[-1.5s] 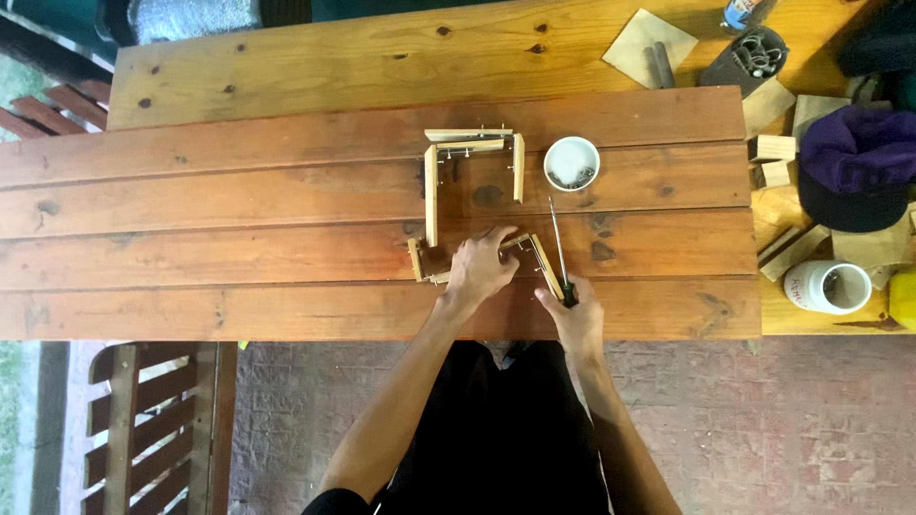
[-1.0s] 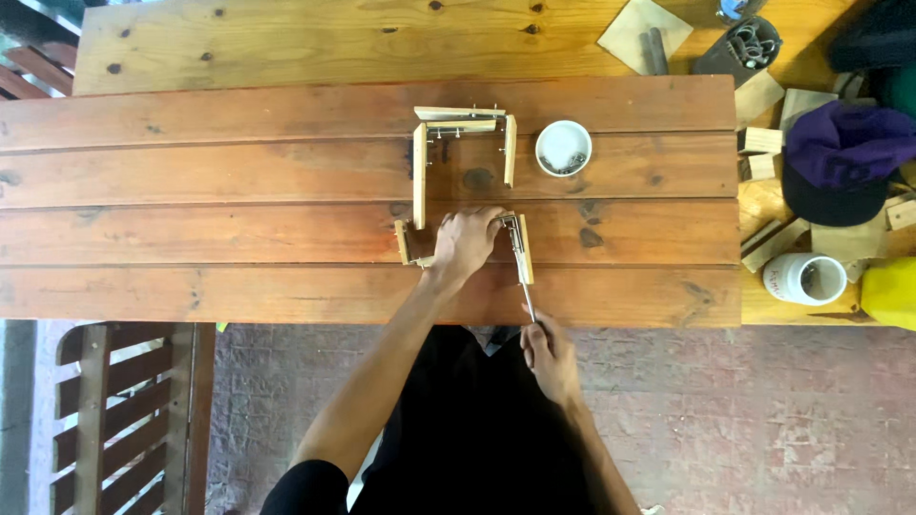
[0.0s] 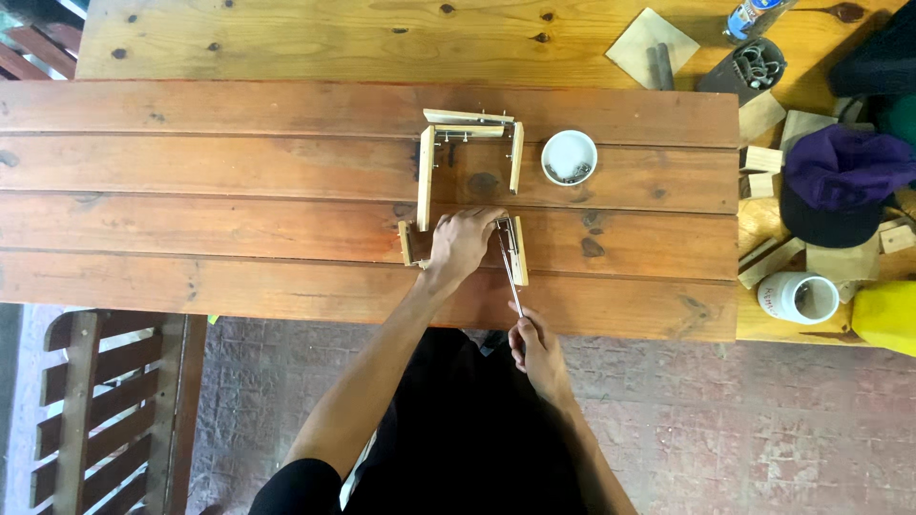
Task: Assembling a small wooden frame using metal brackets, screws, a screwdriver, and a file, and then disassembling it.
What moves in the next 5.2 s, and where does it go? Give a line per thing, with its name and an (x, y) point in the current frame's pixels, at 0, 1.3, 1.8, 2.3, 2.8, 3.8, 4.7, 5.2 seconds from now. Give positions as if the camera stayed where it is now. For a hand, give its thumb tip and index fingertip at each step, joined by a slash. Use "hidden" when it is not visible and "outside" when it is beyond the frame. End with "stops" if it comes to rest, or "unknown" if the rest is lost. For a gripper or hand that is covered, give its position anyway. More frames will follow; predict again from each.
screwdriver with black and green handle: (515, 298) (510, 293) (506, 282) stops
right hand: (524, 320)/(509, 305) (506, 317)/(511, 285) (503, 313)/(503, 281) stops

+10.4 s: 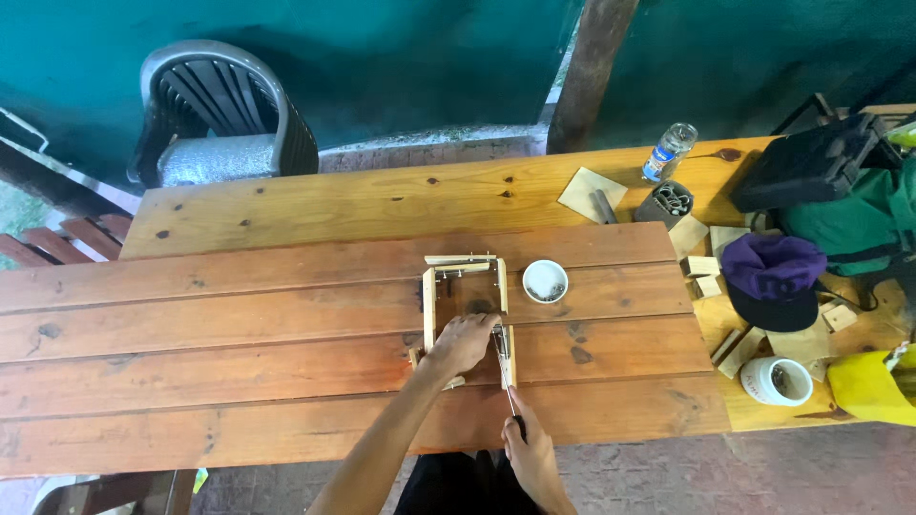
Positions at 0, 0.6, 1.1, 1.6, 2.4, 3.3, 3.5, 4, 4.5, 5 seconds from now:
screwdriver with black and green handle: (510, 393) (503, 391) (500, 388) (499, 387) (496, 389) (516, 409) (529, 414) (538, 420) (545, 419) (526, 410)
left hand: (473, 335)/(500, 318) (476, 335)/(493, 322) (472, 336)/(492, 322) (471, 334)/(493, 319) (469, 335)/(489, 325) (477, 326)/(497, 309) (477, 324)/(495, 318) (489, 341)/(494, 318) (490, 350)/(493, 330) (493, 358)/(484, 344)
right hand: (511, 421)/(508, 390) (502, 423)/(504, 381) (499, 415)/(497, 379) (496, 415)/(497, 377) (496, 411)/(494, 375) (525, 441)/(517, 405) (538, 447)/(528, 411) (547, 454)/(539, 418) (547, 445)/(544, 419) (531, 435)/(528, 408)

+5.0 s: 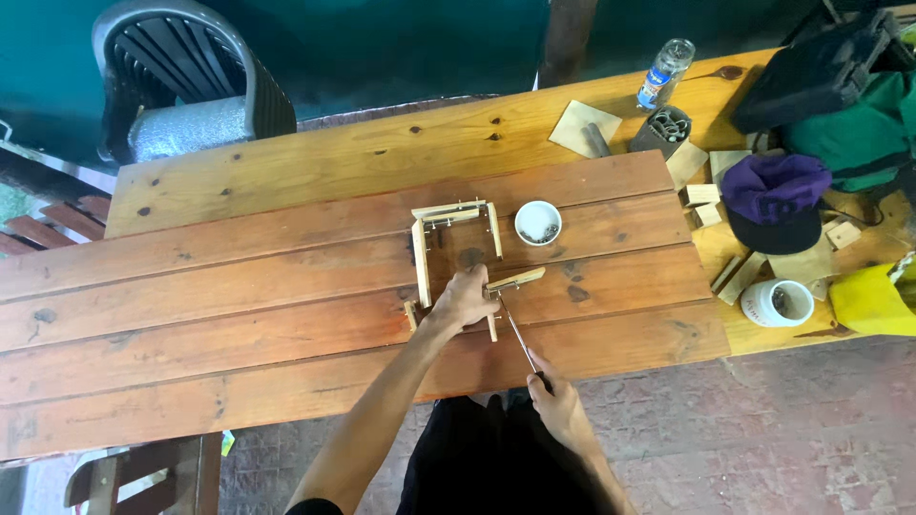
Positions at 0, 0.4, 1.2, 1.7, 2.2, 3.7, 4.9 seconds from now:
left hand: (491, 305)/(481, 292) (501, 292)/(496, 278) (502, 289)/(501, 286) (502, 287)/(503, 281) (503, 286)/(509, 273) (503, 276)/(506, 270) (499, 275)/(501, 265)
right hand: (534, 377)/(529, 351) (533, 377)/(529, 351) (535, 379)/(529, 348) (535, 379)/(532, 350) (528, 377)/(527, 350) (523, 369)/(514, 343) (525, 364)/(515, 337)

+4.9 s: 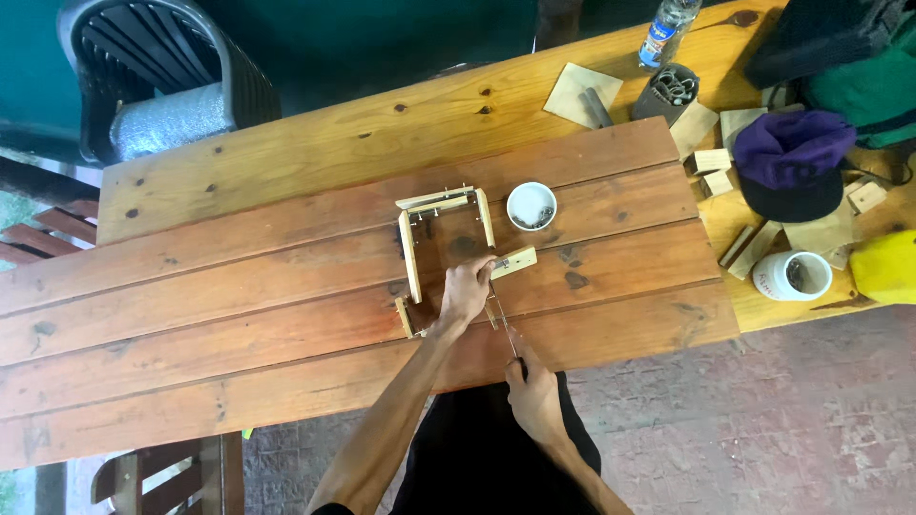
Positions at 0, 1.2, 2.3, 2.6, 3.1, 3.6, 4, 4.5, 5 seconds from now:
screwdriver with black and green handle: (511, 340) (538, 336) (540, 335) (539, 336) (603, 325) (557, 299) (607, 285) stops
left hand: (492, 266)/(494, 255) (496, 271)/(503, 261) (507, 270)/(514, 259) (510, 271)/(516, 260) (511, 318)/(473, 292) (495, 301)/(480, 287) (494, 280)/(498, 262) (485, 281)/(493, 266) (470, 283)/(483, 273)
right hand: (519, 362)/(509, 332) (547, 368)/(535, 334) (549, 363)/(540, 333) (546, 364)/(538, 336) (604, 362)/(603, 346) (543, 298)/(560, 269) (517, 314)/(528, 295) (505, 314)/(514, 296) (510, 297)/(513, 290)

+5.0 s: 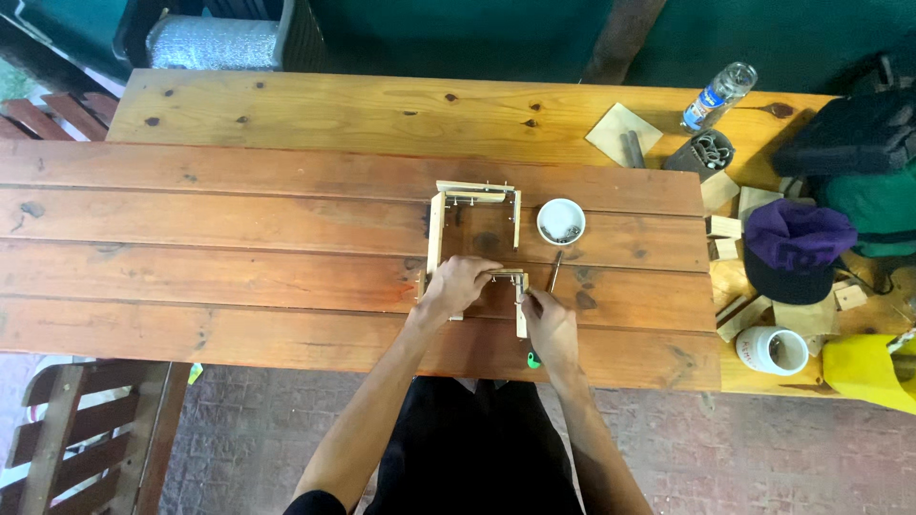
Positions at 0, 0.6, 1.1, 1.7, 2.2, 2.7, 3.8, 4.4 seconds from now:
L-shaped wooden corner piece with metal bracket: (518, 282) (516, 270) (520, 302) (522, 296) (522, 296) (519, 290) (514, 286) (514, 285)
left hand: (486, 274)/(500, 268) (495, 288)/(503, 270) (505, 273)/(524, 271) (480, 321)/(492, 308) (477, 318)/(485, 312) (487, 323)/(499, 296) (500, 313)/(511, 281) (502, 311)/(512, 285)
right hand: (521, 297)/(524, 292) (530, 273)/(527, 265) (522, 283)/(530, 273) (522, 300)/(534, 296) (515, 283)/(530, 280) (517, 283)/(530, 283) (513, 292)/(521, 282) (513, 292)/(515, 279)

